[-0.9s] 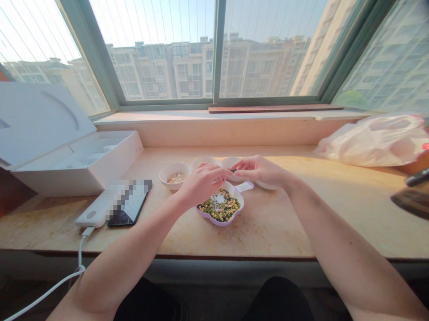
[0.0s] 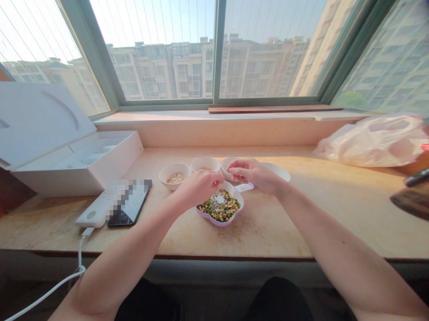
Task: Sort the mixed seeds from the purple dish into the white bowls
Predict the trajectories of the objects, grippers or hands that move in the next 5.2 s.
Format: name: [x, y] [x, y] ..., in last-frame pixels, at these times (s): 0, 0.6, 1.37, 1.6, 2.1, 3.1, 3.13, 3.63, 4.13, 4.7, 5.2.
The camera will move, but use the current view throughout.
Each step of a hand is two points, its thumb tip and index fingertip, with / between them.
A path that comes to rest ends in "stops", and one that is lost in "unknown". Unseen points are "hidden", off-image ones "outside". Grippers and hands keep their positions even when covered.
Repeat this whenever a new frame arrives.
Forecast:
green mung bean: [227, 171] [262, 166] hidden hidden hidden hidden hidden hidden hidden hidden hidden
green mung bean: hidden hidden hidden hidden [218, 174] [243, 157] [244, 156] [264, 161] hidden hidden hidden
green mung bean: hidden hidden hidden hidden hidden hidden hidden hidden [218, 167] [220, 174] [221, 176]
left hand: [216, 183]/[221, 186] [215, 196]/[219, 204] [216, 197]/[217, 203] [215, 194]/[219, 198] [221, 177]/[216, 172] [216, 191]/[220, 197] [216, 192]/[220, 197] [216, 193]/[219, 199] [223, 183]/[221, 184] [224, 176]/[214, 171] [221, 180]/[220, 176]
right hand: [228, 173]/[226, 176] [262, 170]/[262, 172] [260, 173]/[262, 175] unknown

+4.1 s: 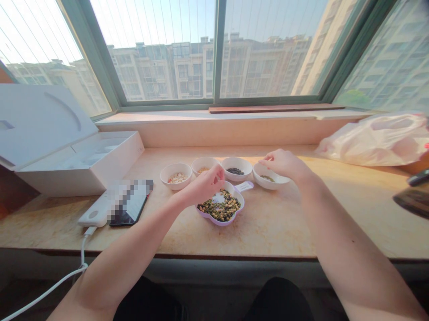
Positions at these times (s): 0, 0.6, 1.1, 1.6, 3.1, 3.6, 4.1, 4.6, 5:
green mung bean: [219, 167] [220, 174] [221, 175] [234, 164] hidden hidden hidden hidden hidden
green mung bean: hidden hidden hidden hidden [219, 171] [222, 172] [252, 161] [267, 162] hidden
left hand: [223, 183]/[221, 183] [224, 176]/[215, 171] [221, 180]/[221, 176] unknown
right hand: [260, 164]/[263, 167] [220, 179]/[220, 175] [219, 177]/[221, 179] [234, 166]/[234, 167] [222, 175]/[218, 170] [224, 171]/[223, 173] [254, 161]/[255, 165] [269, 165]/[267, 166] [268, 169]/[266, 169]

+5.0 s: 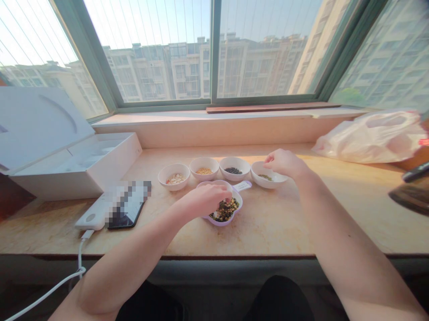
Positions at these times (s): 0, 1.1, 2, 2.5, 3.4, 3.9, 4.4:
green mung bean: hidden [219, 170] [242, 158] [260, 167] hidden hidden hidden
left hand: [216, 201]/[226, 207] [220, 173]/[213, 162] [215, 187]/[222, 189] [216, 192]/[223, 198] [218, 191]/[228, 193] [222, 173]/[213, 163] [221, 176]/[214, 166]
right hand: [266, 168]/[264, 168] [229, 166]/[226, 165] [243, 161]/[240, 164] [261, 171]/[264, 172] [255, 165]/[256, 167] [228, 171]/[225, 168] [219, 177]/[219, 179]

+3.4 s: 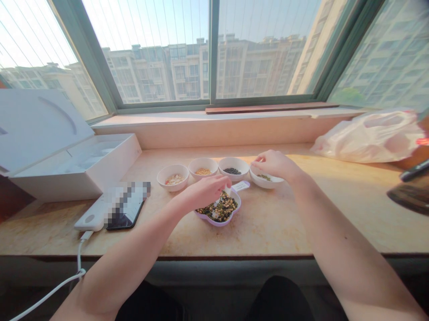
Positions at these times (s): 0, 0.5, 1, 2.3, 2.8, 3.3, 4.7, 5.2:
green mung bean: hidden [218, 173] [219, 177] [227, 166] [260, 163] hidden hidden hidden
green mung bean: hidden hidden hidden hidden hidden [219, 174] [259, 159] [262, 163]
left hand: [217, 191]/[227, 193] [221, 173]/[212, 163] [220, 177]/[213, 167] [218, 196]/[216, 202] [227, 184]/[224, 189] [228, 174]/[218, 180] [209, 204]/[209, 210] [208, 202]/[209, 209]
right hand: [254, 166]/[255, 168] [227, 171]/[224, 169] [218, 178]/[218, 179] [230, 168]/[230, 170] [260, 167]/[260, 168] [227, 174]/[226, 169] [261, 161]/[262, 163] [266, 167]/[261, 166]

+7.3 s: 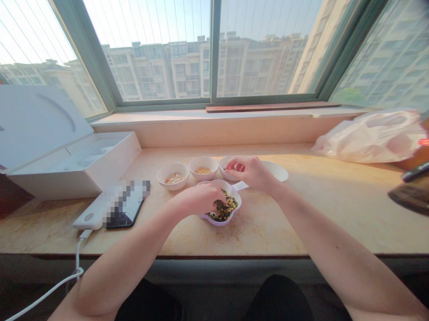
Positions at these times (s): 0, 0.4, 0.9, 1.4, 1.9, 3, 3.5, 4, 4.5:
green mung bean: hidden hidden hidden hidden [229, 169] [234, 174] [233, 174] [228, 176] [264, 161]
left hand: [219, 202]/[225, 201] [218, 202]/[222, 210] [216, 198]/[233, 202] [219, 188]/[233, 186] [218, 179]/[230, 171] [226, 184]/[238, 175] [224, 183]/[238, 175] [210, 182]/[218, 174] [223, 216]/[225, 203]
right hand: [225, 172]/[226, 174] [226, 171]/[227, 172] [227, 169]/[229, 171] [257, 160]/[255, 162] [256, 156]/[253, 158] [220, 187]/[225, 190] [220, 183]/[229, 187] [228, 181]/[229, 181] [264, 164]/[266, 169]

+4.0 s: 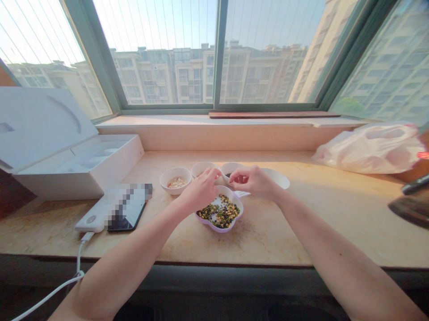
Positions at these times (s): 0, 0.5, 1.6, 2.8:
green mung bean: [230, 182] [266, 167] hidden hidden
left hand: [212, 187]/[220, 179] [224, 222]/[227, 209] [219, 198]/[235, 198] [220, 182]/[223, 168]
right hand: [230, 186]/[231, 187] [266, 171]/[267, 176] [262, 172]/[260, 171] [222, 178]/[225, 184]

